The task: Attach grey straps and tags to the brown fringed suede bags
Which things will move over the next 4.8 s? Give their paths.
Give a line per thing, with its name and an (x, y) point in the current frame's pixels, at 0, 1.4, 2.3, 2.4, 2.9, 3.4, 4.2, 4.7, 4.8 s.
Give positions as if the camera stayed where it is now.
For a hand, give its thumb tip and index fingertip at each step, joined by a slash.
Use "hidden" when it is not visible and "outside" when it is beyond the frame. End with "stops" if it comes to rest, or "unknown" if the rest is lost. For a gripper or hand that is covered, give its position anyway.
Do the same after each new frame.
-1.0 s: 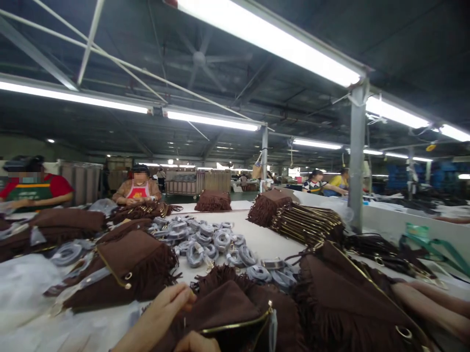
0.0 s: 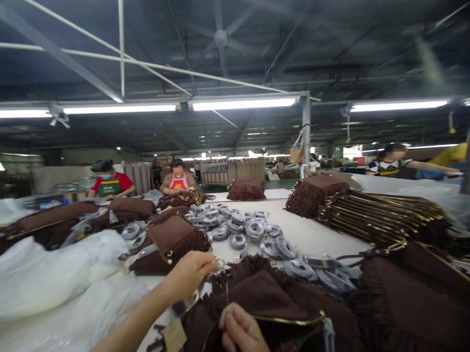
brown fringed suede bag: (250, 308) (244, 332) (248, 329) (249, 329) (249, 328) (251, 326) (249, 324) stops
coiled grey strap: (185, 301) outside outside outside outside outside outside (172, 347) (172, 349)
left hand: (220, 262)/(208, 281) outside outside/(215, 334) outside (196, 336)/outside (199, 316)/(203, 333) (215, 317)/(217, 340) (229, 342)/outside outside
right hand: (224, 315)/(218, 331) (215, 325)/(218, 341) (220, 329)/(220, 347) (221, 329)/(222, 346) (222, 323)/(219, 338) (218, 341)/outside (248, 300)/(237, 307) (250, 306)/(236, 313) (249, 308)/(234, 314)

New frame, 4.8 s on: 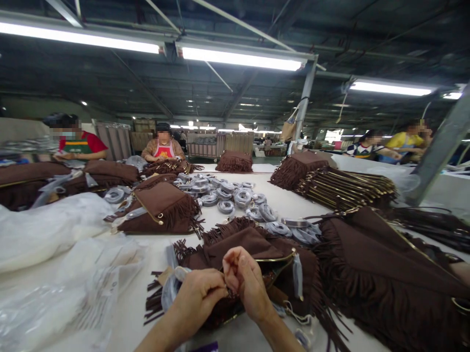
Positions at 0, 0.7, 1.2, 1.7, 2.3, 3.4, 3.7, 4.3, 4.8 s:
brown fringed suede bag: (236, 268) (235, 267) (234, 266) (233, 267) (233, 267) (233, 268) (231, 268) (230, 277) (222, 272)
coiled grey strap: (173, 289) (171, 289) (170, 291) (167, 291) (164, 291) (164, 292) (157, 290) (203, 342) (234, 329)
left hand: (225, 288)/(226, 306) (220, 286)/(223, 300) (216, 278)/(216, 295) (215, 284)/(216, 301) (211, 290)/(208, 305) (211, 286)/(207, 303) (197, 270)/(203, 276) (183, 310)/(190, 314) (191, 291)/(200, 297)
right hand: (241, 256)/(227, 262) (219, 265)/(214, 269) (220, 267)/(219, 275) (219, 273)/(218, 282) (218, 278)/(219, 291) (214, 279)/(218, 296) (216, 274)/(213, 283) outside outside/(236, 342)

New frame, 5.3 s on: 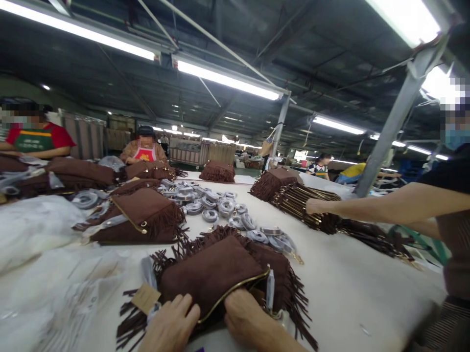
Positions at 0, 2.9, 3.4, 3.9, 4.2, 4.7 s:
brown fringed suede bag: (209, 279) (145, 210) (141, 210) stops
brown fringed suede bag: (273, 271) (244, 261) (243, 260) (248, 267) (231, 283) (220, 286)
left hand: (172, 323)/(192, 317) (151, 213)/(155, 213) (198, 251)/(203, 252) (194, 244)/(207, 243) (162, 269)/(176, 267) (249, 341)/(250, 338)

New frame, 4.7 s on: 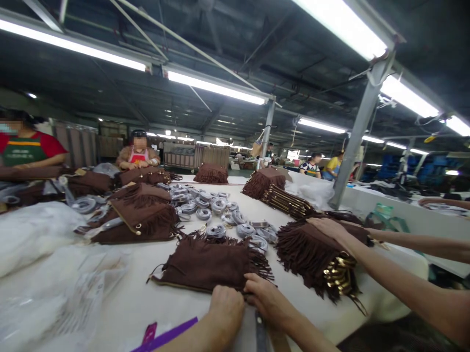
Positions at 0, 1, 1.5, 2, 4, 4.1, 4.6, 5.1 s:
brown fringed suede bag: (211, 264) (216, 264) (216, 264) (216, 264) (216, 264) (216, 264) (228, 265) (222, 266)
left hand: (236, 309)/(238, 308) outside/(80, 347) outside outside (229, 296)/(228, 312) (206, 293)/(213, 282) (192, 248)/(192, 258) (187, 246)/(188, 255)
right hand: (253, 301)/(242, 298) (159, 330)/(153, 341) (122, 344)/outside (53, 333)/(43, 349) (234, 278)/(232, 290) (241, 266)/(239, 282) (228, 287)/(228, 296) (207, 264)/(205, 271)

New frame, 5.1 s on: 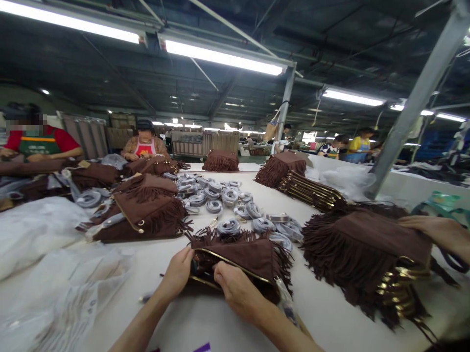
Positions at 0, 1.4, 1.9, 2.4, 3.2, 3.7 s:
brown fringed suede bag: (236, 264) (223, 270) stops
left hand: (194, 249)/(196, 259) (231, 303)/(244, 303) (240, 285)/(245, 288) unknown

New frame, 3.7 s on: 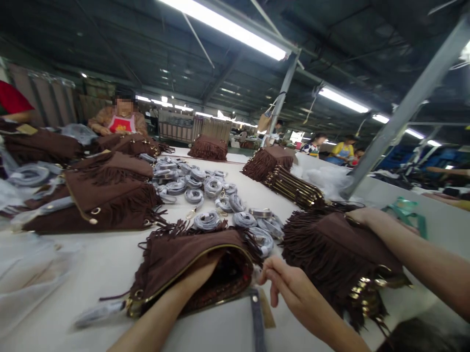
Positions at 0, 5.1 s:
brown fringed suede bag: (195, 264) (166, 267)
right hand: (268, 270)/(265, 284) (222, 268)/(219, 273)

